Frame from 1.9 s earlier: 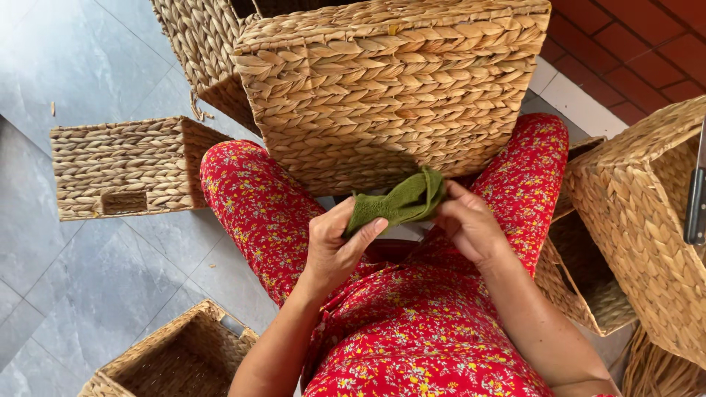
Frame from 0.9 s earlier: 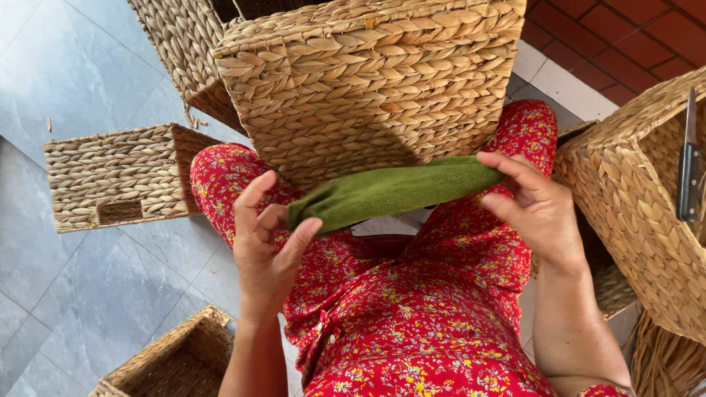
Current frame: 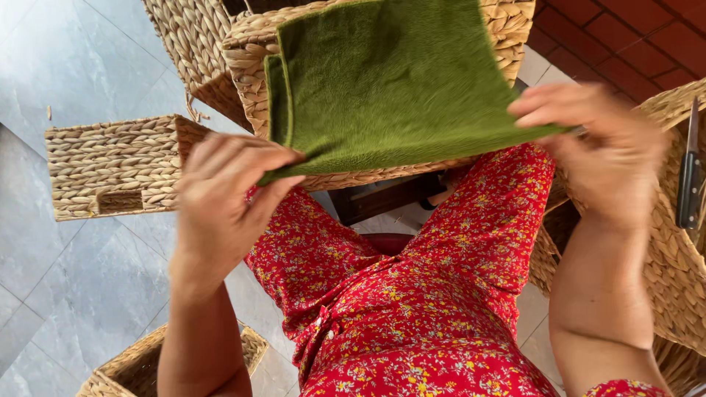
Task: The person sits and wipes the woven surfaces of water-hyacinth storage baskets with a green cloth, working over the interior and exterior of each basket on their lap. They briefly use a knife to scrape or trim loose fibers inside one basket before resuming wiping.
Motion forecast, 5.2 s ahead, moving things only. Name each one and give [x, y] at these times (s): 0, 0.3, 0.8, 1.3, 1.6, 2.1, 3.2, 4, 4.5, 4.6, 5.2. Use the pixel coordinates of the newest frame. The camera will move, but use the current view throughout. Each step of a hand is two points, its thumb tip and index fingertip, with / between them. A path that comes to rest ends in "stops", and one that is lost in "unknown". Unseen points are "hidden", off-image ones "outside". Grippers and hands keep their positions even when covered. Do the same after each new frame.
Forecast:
green cloth: [392, 88] [385, 126] [386, 113] [419, 108] [424, 114] [465, 98] [403, 100] [457, 135] [363, 169] [424, 160] [317, 148]
large rectangular woven basket: [377, 88] [377, 88] [377, 88] [377, 88] [377, 88] [377, 88] [395, 99] [388, 107] [385, 106] [383, 106] [384, 94]
left hand: [303, 171]/[290, 156] [323, 167]/[311, 157] [335, 147]/[300, 135] [407, 163]/[397, 142] [397, 149]/[368, 126] [478, 163]/[483, 136] [253, 56]/[249, 35] [253, 54]/[242, 28] [253, 56]/[240, 35] [254, 53]/[240, 30] [256, 49]/[245, 27]
right hand: [552, 139]/[543, 125] [468, 151]/[462, 138] [434, 139]/[431, 120] [437, 147]/[436, 120] [444, 142]/[445, 117] [498, 137]/[493, 119] [408, 131]/[399, 99] [460, 160]/[460, 130] [378, 180]/[353, 172] [443, 177]/[425, 160] [340, 167]/[314, 152]

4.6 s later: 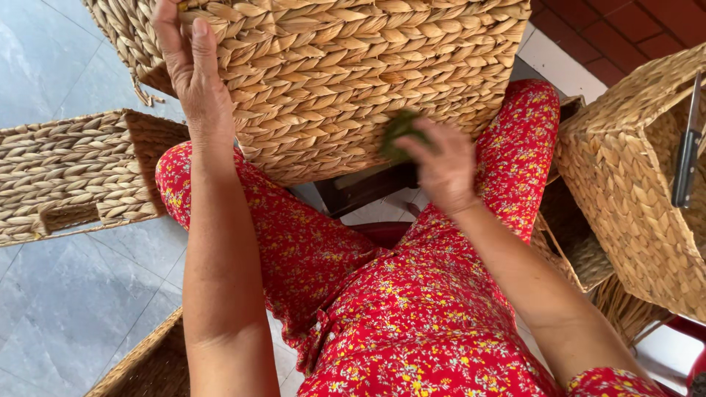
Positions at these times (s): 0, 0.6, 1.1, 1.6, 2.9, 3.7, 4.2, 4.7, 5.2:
green cloth: [405, 137] [289, 135] [479, 59] [374, 33] [326, 7] [259, 62] [423, 67] [371, 112] [364, 134]
large rectangular woven basket: [355, 77] [359, 65] [359, 58] [361, 60] [371, 50] [383, 41] [385, 51] [386, 51] [384, 66]
left hand: [201, 28]/outside [202, 24]/outside [204, 17]/outside [200, 26]/outside [175, 15]/outside [169, 18]/outside [193, 19]/outside [204, 24]/outside [208, 27]/outside
right hand: [425, 153]/[406, 136] [316, 153]/[286, 140] [475, 87]/[493, 43] [411, 47]/[375, 19] [358, 23]/[314, 24] [294, 92]/[258, 79] [427, 103]/[417, 71] [396, 131]/[366, 128] [368, 162]/[352, 145]

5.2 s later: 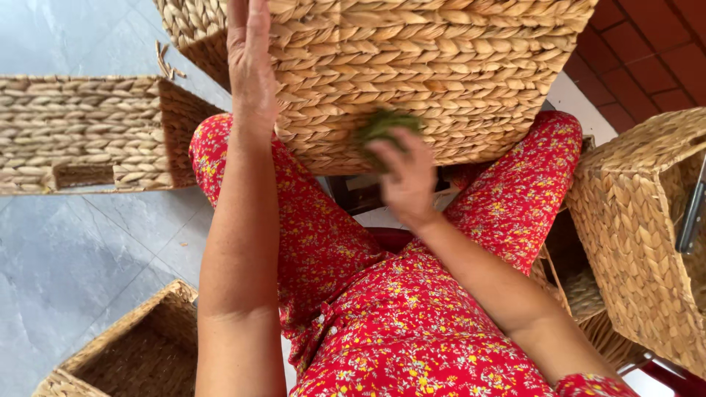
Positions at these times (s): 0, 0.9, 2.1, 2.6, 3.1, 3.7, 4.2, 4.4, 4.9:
green cloth: [386, 137] [439, 89] [402, 57] [443, 20] [564, 63] [552, 65] [528, 76] [528, 89] [560, 121]
large rectangular woven basket: [414, 75] [407, 69] [409, 59] [398, 56] [422, 54] [425, 58] [391, 64] [385, 67] [394, 120]
left hand: [257, 9]/outside [259, 4]/outside [250, 4]/outside [237, 4]/outside [228, 5]/outside [214, 18]/outside [194, 45]/[208, 19] [194, 46]/[219, 27] [174, 63]/[225, 75]
right hand: [384, 165]/[373, 146] [429, 124]/[458, 88] [416, 74]/[390, 65] [425, 60]/[431, 31] [540, 79]/[584, 54] [526, 66]/[548, 43] [530, 68]/[530, 55] [532, 74]/[529, 61] [559, 100]/[546, 81]

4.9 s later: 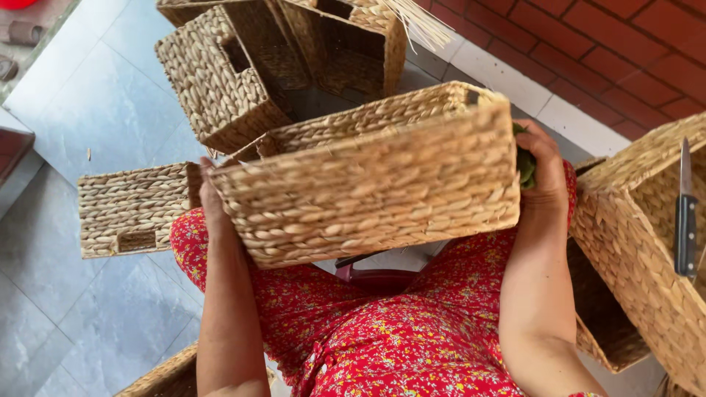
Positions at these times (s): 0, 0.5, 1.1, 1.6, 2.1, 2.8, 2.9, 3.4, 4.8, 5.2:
green cloth: [525, 158] [511, 157] [549, 180] [296, 260] [451, 182] [411, 196] [446, 185] [371, 224] stops
large rectangular woven basket: [370, 176] [370, 154] [370, 170] [394, 180] [376, 187] [369, 183] [367, 182] [364, 184] stops
black-handled knife: [686, 208] [686, 208] [686, 208] [686, 208] [686, 208] [686, 208] [686, 208] [686, 208] [702, 203] [451, 175]
left hand: [197, 157]/[238, 159] [248, 163]/[262, 180] [261, 237]/[262, 231] [283, 294]/[285, 294] [281, 295]/[282, 294] [279, 286]/[280, 287] [279, 283]/[280, 286] [276, 284]/[276, 287] [270, 280]/[268, 287] [270, 278]/[269, 285]
right hand: [522, 139]/[507, 124] [511, 125]/[505, 118] [573, 164]/[573, 145] [319, 270]/[306, 243] [458, 193]/[446, 171] [438, 206]/[426, 185] [457, 192]/[451, 167] [377, 191]/[373, 182] [679, 217]/[704, 190] [460, 197]/[457, 169]

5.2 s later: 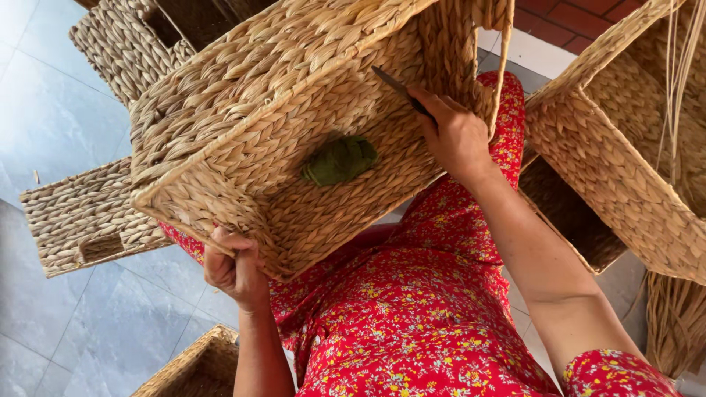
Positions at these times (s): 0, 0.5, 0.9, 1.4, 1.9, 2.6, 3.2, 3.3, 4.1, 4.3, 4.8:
green cloth: [339, 160] [339, 160] [339, 160] [339, 160] [339, 160] [339, 160] [341, 159] [372, 133] [349, 178] [416, 118] [304, 206]
large rectangular woven basket: [320, 124] [320, 127] [323, 122] [325, 118] [319, 120] [314, 122] [331, 124] [340, 124] [330, 132] [336, 126] [343, 100]
black-handled knife: [410, 96] [406, 99] [392, 92] [378, 92] [512, 115] [617, 83] [634, 88] [634, 88] [634, 88] [634, 88] hidden
left hand: [246, 240]/[246, 246] [246, 239]/[248, 245] [248, 242]/[248, 247] [249, 244]/[249, 247] [244, 240]/[244, 244] [243, 235]/[241, 238] [256, 232]/[255, 236] [257, 234]/[257, 236] [257, 232]/[257, 236] [260, 229]/[261, 230] [240, 220]/[239, 218]
right hand: [424, 119]/[415, 88] [415, 116]/[405, 89] [403, 108]/[394, 83] [384, 108]/[384, 84] [500, 129]/[516, 92] [603, 98]/[615, 72] [356, 167]/[346, 141] [388, 145]/[386, 117] [377, 172]/[348, 168] [437, 132]/[422, 111] [348, 209]/[315, 194]

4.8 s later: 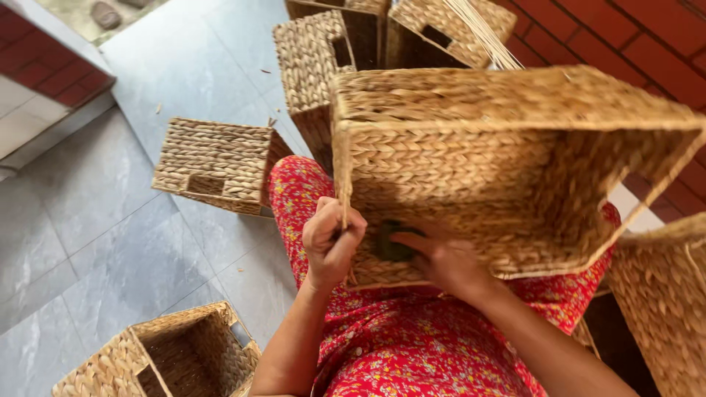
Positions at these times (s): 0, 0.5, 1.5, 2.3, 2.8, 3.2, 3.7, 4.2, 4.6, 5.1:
green cloth: [395, 240] [448, 227] [381, 226] [404, 234] [507, 236] [417, 219] [500, 216] [375, 233] [508, 224] [385, 231]
large rectangular woven basket: [491, 176] [493, 189] [503, 185] stops
left hand: [354, 226]/[357, 225] [354, 232]/[357, 231] [350, 215]/[356, 216] [353, 214]/[358, 214] [355, 218]/[359, 218] [354, 215]/[359, 214] stops
right hand: [423, 260]/[403, 235] [460, 247]/[457, 221] [400, 241]/[391, 214] [423, 248]/[415, 224] [523, 253]/[505, 227] [429, 239]/[419, 213] [510, 232]/[495, 203] [392, 245]/[377, 220] [521, 240]/[501, 210] [403, 251]/[383, 226]

